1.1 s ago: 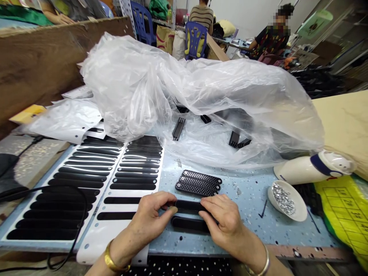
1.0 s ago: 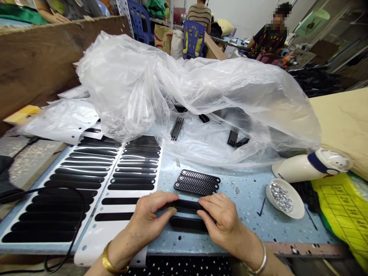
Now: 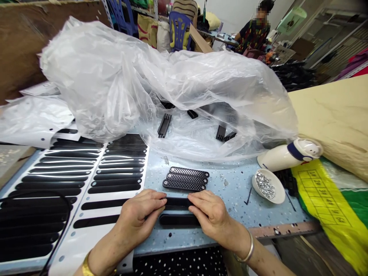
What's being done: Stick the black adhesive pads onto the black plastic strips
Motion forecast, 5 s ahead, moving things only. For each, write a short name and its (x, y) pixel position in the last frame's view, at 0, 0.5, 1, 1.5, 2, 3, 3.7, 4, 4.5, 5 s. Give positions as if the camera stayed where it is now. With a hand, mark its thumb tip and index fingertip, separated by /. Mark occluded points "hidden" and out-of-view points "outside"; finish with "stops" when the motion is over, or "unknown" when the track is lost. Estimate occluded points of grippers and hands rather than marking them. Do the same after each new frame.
black plastic strip: (177, 205) (178, 205) (187, 204) (181, 205) stops
black adhesive pad: (177, 202) (178, 202) (187, 201) (181, 203) stops
black adhesive pad: (99, 221) (99, 221) (99, 221) (99, 221) (82, 262) (168, 191) (175, 194) (211, 181) (199, 172) (185, 186)
white backing sheet of black pads: (112, 192) (112, 192) (112, 192) (112, 192) (100, 227) (87, 221) (105, 185) stops
left hand: (163, 204)/(171, 204) (164, 205)/(172, 205) (163, 204)/(172, 204) (138, 223)/(146, 209) outside (55, 270)/(37, 248) (165, 193)/(163, 202) (159, 188)/(157, 175) (166, 180)/(168, 164) (160, 191)/(164, 188)
right hand: (193, 206)/(184, 199) (195, 207)/(185, 198) (208, 210)/(206, 197) (214, 208)/(206, 203) outside (153, 201)/(150, 194) (195, 202)/(186, 194) (217, 188)/(211, 183) (205, 177)/(202, 172) (200, 191)/(193, 185)

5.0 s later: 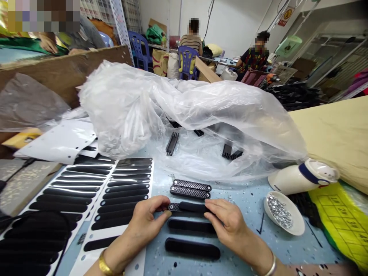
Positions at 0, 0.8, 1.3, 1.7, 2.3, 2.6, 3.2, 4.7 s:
black adhesive pad: (193, 206) (184, 208) stops
right hand: (208, 213)/(200, 206) (199, 210)/(192, 207) (198, 210)/(195, 215) (198, 211)/(200, 219) (199, 211)/(196, 216) (198, 211)/(194, 213) (198, 211)/(197, 219) (200, 212)/(193, 205)

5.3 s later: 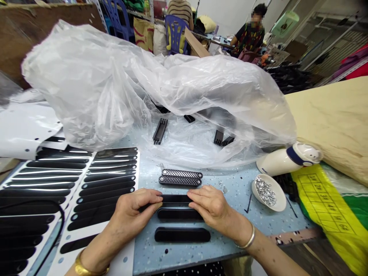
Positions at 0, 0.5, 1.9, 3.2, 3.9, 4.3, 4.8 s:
black plastic strip: (175, 201) (182, 201) (181, 198) (181, 198) (181, 198) (180, 198) (184, 201)
black adhesive pad: (175, 199) (182, 198) (182, 196) (181, 197) (181, 197) (182, 196) (186, 198)
small black hex key: (248, 204) (248, 204) (219, 204) (211, 203) (233, 203) hidden hidden
left hand: (160, 202)/(165, 202) (160, 201)/(164, 203) (197, 200)/(203, 200) (198, 199)/(204, 200) (196, 199)/(201, 201) (195, 201)/(202, 202) (177, 197)/(173, 211)
right hand: (192, 203)/(184, 196) (204, 198)/(200, 194) (225, 210)/(223, 223) (216, 209)/(207, 213) (228, 200)/(223, 202) (205, 198)/(206, 203) (205, 199)/(205, 205)

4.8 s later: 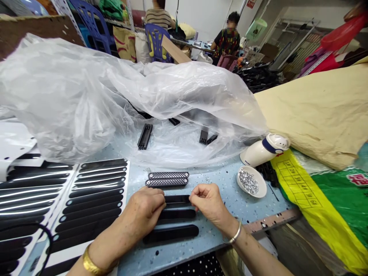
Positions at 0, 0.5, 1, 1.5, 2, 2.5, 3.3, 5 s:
black plastic strip: (171, 202) (171, 203) (172, 202) (173, 202) (173, 203) (172, 203) (160, 208) (160, 208)
black adhesive pad: (173, 199) (172, 199) (174, 199) (174, 199) (174, 200) (172, 200) (160, 206) (160, 206)
black adhesive pad: (69, 265) (69, 265) (69, 265) (69, 265) (69, 265) (69, 265) outside (172, 202)
white backing sheet of black pads: (90, 212) (90, 212) (90, 212) (90, 212) (90, 212) (90, 212) (76, 258) (77, 229)
left hand: (163, 199)/(160, 214) (163, 200)/(162, 213) (164, 200)/(162, 213) (165, 199)/(163, 212) (164, 200)/(163, 212) (163, 202)/(169, 204) outside (132, 229)/(130, 217)
right hand: (192, 198)/(191, 203) (192, 199)/(192, 204) (193, 201)/(192, 205) (193, 200)/(193, 205) (192, 201)/(195, 205) (190, 199)/(185, 195) outside (166, 206)/(162, 199)

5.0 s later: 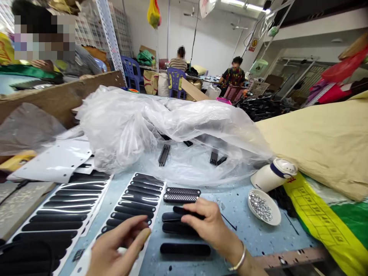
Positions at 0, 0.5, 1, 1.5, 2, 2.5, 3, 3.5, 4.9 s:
black plastic strip: (181, 199) (181, 199) (181, 199) (180, 203) (180, 206) (179, 207) stops
black adhesive pad: (189, 212) (178, 205) (199, 199) (195, 198) (181, 203) (177, 203) stops
left hand: (157, 230)/(155, 221) (172, 200)/(168, 208) (166, 202)/(166, 198) (163, 208)/(165, 207) (165, 208)/(170, 205) stops
right hand: (184, 215)/(181, 208) (192, 210)/(186, 201) (202, 204)/(200, 199) (198, 200)/(196, 198) (191, 205)/(187, 201) (188, 205)/(184, 201) stops

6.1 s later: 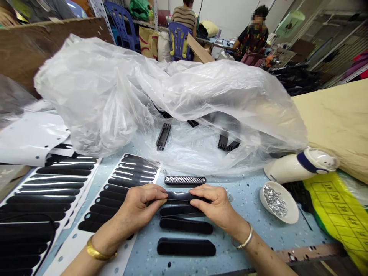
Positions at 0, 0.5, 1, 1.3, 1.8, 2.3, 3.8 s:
black plastic strip: (179, 199) (180, 199) (187, 198) (187, 198) (201, 198) stops
black adhesive pad: (179, 196) (180, 197) (187, 196) (187, 196) (201, 196) stops
small black hex key: hidden hidden hidden hidden (237, 207) (221, 200) (247, 208)
left hand: (164, 197)/(170, 200) (164, 197)/(170, 199) (165, 195)/(169, 199) (165, 203)/(172, 197) (195, 198)/(203, 199) (192, 197)/(204, 194) (195, 196)/(203, 199)
right hand: (192, 201)/(187, 192) (195, 200)/(187, 193) (219, 191)/(213, 189) (223, 201)/(217, 197) (238, 205)/(231, 203) (212, 202)/(206, 191) (209, 200)/(204, 194)

